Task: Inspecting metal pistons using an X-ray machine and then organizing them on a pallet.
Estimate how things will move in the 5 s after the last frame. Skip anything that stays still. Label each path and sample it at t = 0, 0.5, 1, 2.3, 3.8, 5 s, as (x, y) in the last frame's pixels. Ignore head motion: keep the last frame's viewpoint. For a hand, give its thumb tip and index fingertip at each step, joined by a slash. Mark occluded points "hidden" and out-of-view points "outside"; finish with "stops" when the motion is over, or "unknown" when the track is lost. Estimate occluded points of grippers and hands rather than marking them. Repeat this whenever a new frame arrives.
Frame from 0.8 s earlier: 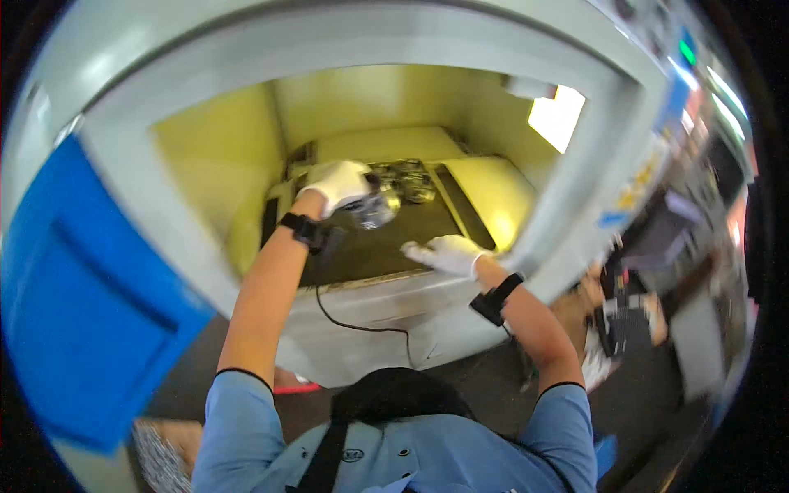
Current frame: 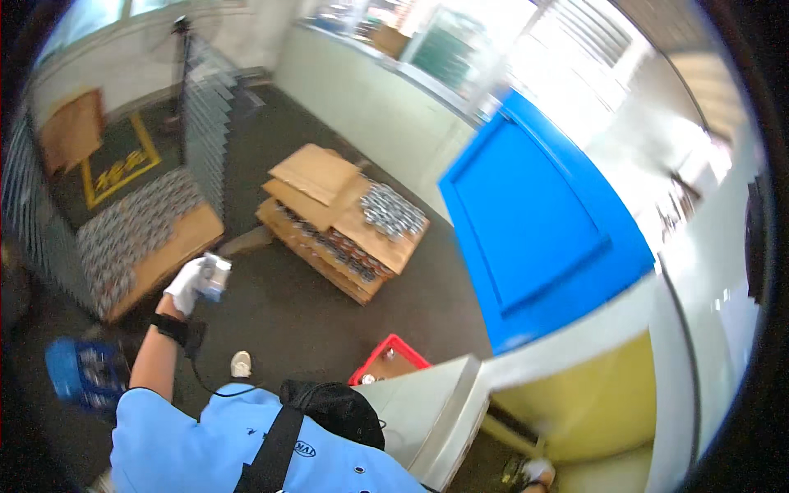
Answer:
pair of silver metal pistons: (215, 276) (166, 348) (170, 311) (153, 285) (163, 279) (161, 273)
pair of silver metal pistons: (519, 472) hidden hidden (194, 231) (186, 256) (186, 255)
left hand: (214, 263)/(224, 266) (158, 340)/(167, 341) (168, 307)/(175, 311) (160, 275)/(158, 281) (169, 273)/(162, 278) (128, 311)/(131, 312)
right hand: (528, 462)/(537, 461) (530, 406)/(544, 400) (477, 388)/(500, 379) (203, 230)/(205, 229) (185, 262)/(188, 257) (246, 271)/(249, 275)

